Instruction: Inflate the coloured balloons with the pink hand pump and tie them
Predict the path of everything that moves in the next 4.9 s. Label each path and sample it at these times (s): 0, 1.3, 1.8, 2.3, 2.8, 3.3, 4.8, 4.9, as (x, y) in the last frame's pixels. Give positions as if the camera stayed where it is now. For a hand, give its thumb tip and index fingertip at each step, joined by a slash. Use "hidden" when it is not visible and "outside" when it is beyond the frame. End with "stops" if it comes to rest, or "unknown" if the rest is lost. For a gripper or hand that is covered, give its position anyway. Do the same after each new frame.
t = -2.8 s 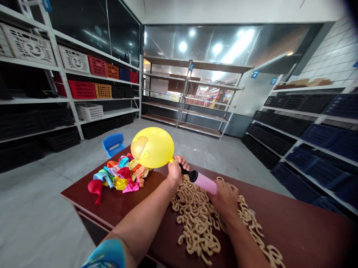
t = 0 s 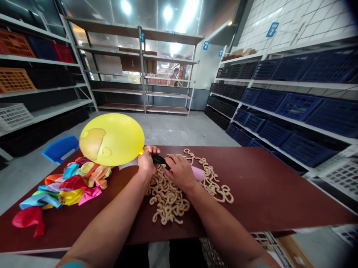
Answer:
yellow balloon with cartoon print: (112, 139) hidden (209, 144) (194, 135) (125, 134) (160, 135) (165, 130) (162, 130)
pink hand pump: (191, 171) (202, 180) stops

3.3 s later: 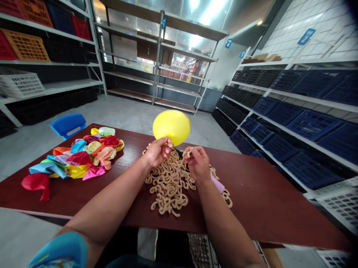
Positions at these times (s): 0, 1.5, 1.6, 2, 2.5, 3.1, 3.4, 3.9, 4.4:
yellow balloon with cartoon print: (171, 127) (178, 123) (175, 122) (171, 121) (191, 124) (169, 127) (167, 131) (172, 130) (173, 129)
left hand: (169, 138)/(169, 142) (166, 140)/(164, 142) (166, 140)/(164, 142) (171, 144)/(170, 145) (170, 143)/(169, 145) (168, 144)/(169, 151) (171, 146)/(171, 152) stops
right hand: (193, 149)/(192, 152) (155, 140)/(152, 132) (160, 140)/(156, 137) (170, 146)/(166, 145) (174, 144)/(174, 147) (172, 148)/(169, 147) (172, 146)/(173, 147) (175, 146)/(175, 147) (172, 146)/(173, 145)

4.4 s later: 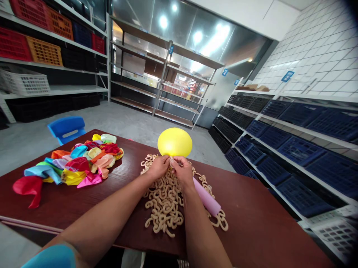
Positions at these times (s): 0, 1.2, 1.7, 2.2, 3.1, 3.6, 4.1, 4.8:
red balloon with gold print: hidden hidden hidden hidden hidden (150, 148) (166, 160) (145, 157)
left hand: (171, 159)/(169, 165) (182, 171)/(180, 171) (174, 150)/(175, 155) (172, 144)/(167, 145) unknown
right hand: (173, 160)/(173, 159) (183, 158)/(183, 161) (181, 159)/(180, 156) (178, 160)/(178, 157) (175, 161)/(175, 158) (171, 162)/(173, 155) (170, 163)/(168, 160) (176, 170)/(176, 162)

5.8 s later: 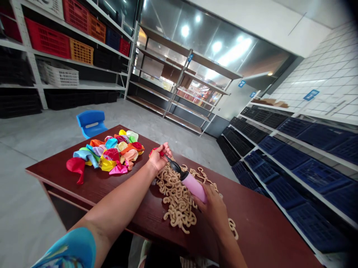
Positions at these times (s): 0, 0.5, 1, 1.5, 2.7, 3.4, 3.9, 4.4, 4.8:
pink hand pump: (194, 185) (191, 181) (184, 169) (197, 169) (201, 171) (195, 170) (201, 171) (197, 170) (203, 171)
red balloon with gold print: (157, 153) (155, 152) (149, 151) (153, 151) (130, 136) (143, 138) (135, 137) (136, 136) (130, 135)
left hand: (164, 146)/(166, 143) (167, 146)/(169, 146) (160, 142)/(162, 149) (160, 139)/(161, 153) (148, 133)/(149, 146) (162, 138)/(160, 152) (155, 136)/(154, 149) (156, 136)/(157, 150) (152, 134)/(152, 148)
right hand: (196, 195)/(199, 184) (195, 190)/(196, 180) (184, 178)/(188, 167) (192, 175)/(195, 168) (198, 175)/(200, 171) (190, 175)/(194, 171) (198, 175)/(200, 172) (192, 175)/(195, 170) (199, 175)/(201, 171)

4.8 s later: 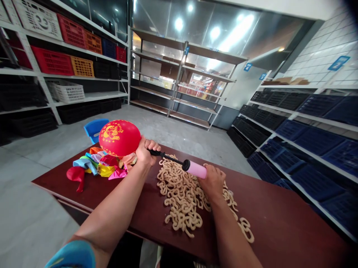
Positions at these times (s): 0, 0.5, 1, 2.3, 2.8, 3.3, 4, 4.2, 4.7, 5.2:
pink hand pump: (196, 169) (187, 169) (194, 170) (185, 169) (198, 170) (186, 169) (186, 170) (185, 170) (197, 170) (184, 169)
red balloon with gold print: (120, 138) (129, 138) (121, 139) (130, 140) (113, 138) (128, 139) (125, 139) (128, 139) (108, 137) (126, 137)
left hand: (144, 135)/(145, 149) (152, 138)/(154, 153) (148, 137)/(149, 151) (156, 140)/(157, 154) (144, 136)/(145, 149) (156, 141)/(157, 155) (153, 140)/(154, 154) (156, 140)/(157, 155) (142, 135)/(144, 148) (155, 140)/(156, 154)
right hand: (202, 173)/(204, 168) (193, 173)/(196, 167) (200, 174)/(203, 168) (191, 174)/(194, 169) (204, 174)/(205, 167) (193, 174)/(195, 167) (193, 175)/(196, 169) (191, 175)/(194, 169) (203, 173)/(205, 168) (191, 174)/(194, 168)

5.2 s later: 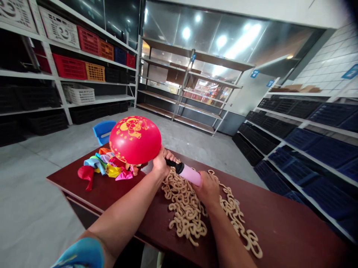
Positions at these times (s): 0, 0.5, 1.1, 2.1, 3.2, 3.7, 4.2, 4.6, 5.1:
pink hand pump: (190, 174) (202, 176) (203, 173) (210, 171) (240, 202) (247, 211) stops
red balloon with gold print: (135, 140) (120, 140) (133, 140) (135, 135) (140, 138) (182, 137) (223, 167) (251, 172) (180, 121)
left hand: (162, 144)/(163, 158) (152, 140)/(153, 152) (163, 143)/(163, 154) (163, 139)/(163, 149) (172, 146)/(172, 155) (188, 164)/(185, 168) unknown
right hand: (196, 180)/(199, 174) (208, 179)/(210, 173) (206, 177)/(208, 170) (211, 177)/(212, 169) (199, 182)/(199, 171) (199, 178)/(202, 168) (210, 184)/(204, 176) (216, 178)/(211, 175) (200, 176)/(198, 172)

